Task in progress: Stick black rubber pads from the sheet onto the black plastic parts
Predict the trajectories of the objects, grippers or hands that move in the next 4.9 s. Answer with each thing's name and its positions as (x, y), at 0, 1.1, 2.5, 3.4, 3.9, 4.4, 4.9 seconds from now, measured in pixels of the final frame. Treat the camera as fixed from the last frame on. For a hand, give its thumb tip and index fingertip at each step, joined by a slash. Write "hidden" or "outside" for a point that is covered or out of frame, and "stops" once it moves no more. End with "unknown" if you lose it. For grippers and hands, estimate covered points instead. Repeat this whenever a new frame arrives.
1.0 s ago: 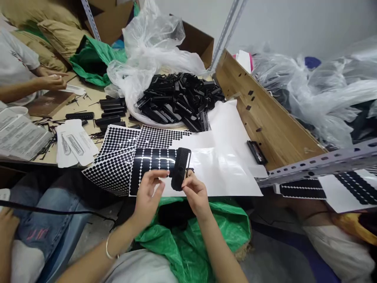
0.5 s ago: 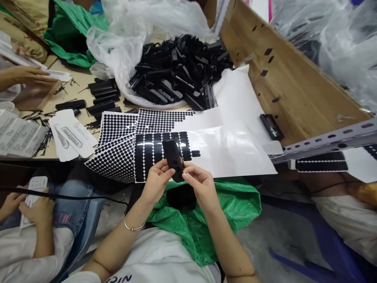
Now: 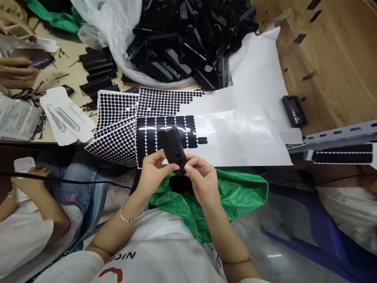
black plastic part: (175, 149) (172, 154) (160, 154) (169, 162) (170, 163) (192, 168) (188, 189)
left hand: (182, 166)/(175, 159) (181, 172)/(172, 169) (170, 169)/(167, 162) (174, 175)/(172, 169) (173, 174)/(171, 169) (170, 161)/(172, 157) (161, 152)/(163, 141)
right hand: (185, 164)/(187, 170) (182, 170)/(186, 177) (170, 180)/(175, 162) (171, 177)/(170, 155) (172, 178)/(173, 160) (197, 182)/(196, 165) (200, 191)/(193, 177)

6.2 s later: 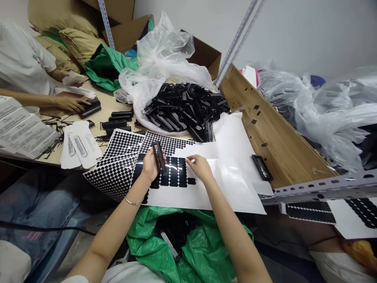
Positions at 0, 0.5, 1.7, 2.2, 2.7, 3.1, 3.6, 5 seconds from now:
black plastic part: (159, 157) (167, 163) (169, 155) (168, 156) (172, 156) (171, 157) (170, 157) (177, 168)
left hand: (155, 144)/(159, 147) (165, 154)/(165, 155) (170, 156)/(166, 153) (172, 157)/(167, 155) (172, 158)/(167, 155) (169, 156)/(166, 153) (168, 155)/(165, 151) (178, 165)/(180, 161)
right hand: (186, 159)/(185, 160) (181, 148)/(180, 148) (175, 155)/(174, 158) (174, 156)/(174, 158) (173, 156)/(177, 152) (183, 160)/(180, 159) (190, 177)/(190, 179) (181, 159)/(180, 162)

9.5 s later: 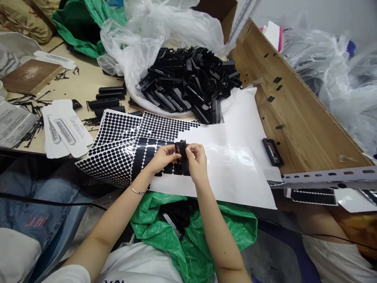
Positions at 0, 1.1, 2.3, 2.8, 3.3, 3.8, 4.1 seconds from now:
black plastic part: (182, 156) (180, 155) (183, 159) (182, 222) hidden hidden hidden
black plastic part: hidden hidden hidden hidden (202, 115) (174, 133) (174, 140)
left hand: (184, 155)/(183, 151) (184, 156)/(181, 153) (184, 159)/(183, 155) (178, 142)/(181, 146) (177, 142)/(179, 144) (170, 139)/(172, 137) (176, 146)/(173, 137)
right hand: (187, 147)/(186, 149) (185, 147)/(185, 150) (180, 149)/(178, 135) (184, 224)/(180, 212) (206, 122)/(205, 118) (179, 147)/(171, 138) (187, 128)/(187, 130)

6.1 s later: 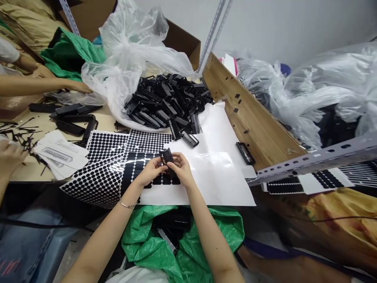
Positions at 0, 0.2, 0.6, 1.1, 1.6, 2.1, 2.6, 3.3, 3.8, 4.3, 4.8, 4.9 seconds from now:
black plastic part: (168, 162) (168, 160) (167, 160) (168, 163) (168, 163) (167, 164) (169, 167) (175, 173) hidden hidden hidden hidden
black plastic part: (174, 130) (174, 130) (174, 130) (174, 130) (174, 130) (174, 130) (174, 130) (174, 130) (174, 130) (154, 153) stops
black oblong rubber pad: hidden hidden (184, 181) (171, 153) hidden hidden hidden hidden hidden hidden hidden hidden
left hand: (171, 166)/(171, 161) (169, 164)/(170, 160) (167, 161)/(167, 151) (167, 160)/(167, 158) (167, 161)/(166, 160) (167, 161)/(166, 160) (169, 165)/(169, 162) (169, 165)/(170, 161) (160, 152)/(161, 153) (155, 150)/(157, 147) stops
right hand: (167, 162)/(172, 152) (174, 171)/(178, 157) (187, 180)/(187, 182) (172, 155)/(172, 158) (170, 154)/(170, 158) (170, 155)/(170, 158) (170, 158)/(174, 164) (173, 169)/(173, 160) (176, 182)/(171, 175) (163, 156)/(162, 150) (169, 141)/(168, 141) (169, 140)/(168, 141)

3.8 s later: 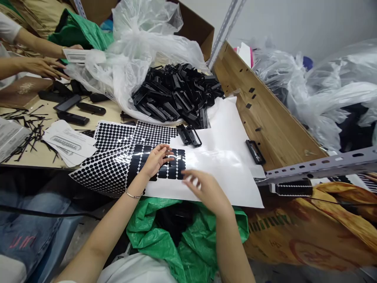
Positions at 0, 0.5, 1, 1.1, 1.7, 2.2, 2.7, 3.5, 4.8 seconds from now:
black plastic part: (184, 135) (161, 147) (163, 148) (163, 147) (165, 149) (164, 149) (169, 153) (161, 146) (171, 148)
cluster of black rubber pads: hidden hidden hidden hidden hidden hidden hidden (179, 151) (188, 150)
left hand: (167, 147)/(168, 147) (161, 144)/(164, 141) (163, 146)/(162, 143) (163, 146)/(162, 143) (167, 150)/(166, 146) (169, 151)/(166, 148) (170, 154)/(169, 150) (160, 143)/(159, 145) (172, 156)/(169, 144)
right hand: (182, 178)/(177, 170) (169, 151)/(168, 145) (176, 136)/(174, 135) (175, 135)/(175, 135) (169, 148)/(169, 150) (168, 149)/(168, 150) (176, 148)/(179, 144) (181, 151)/(180, 148) (192, 149)/(192, 152)

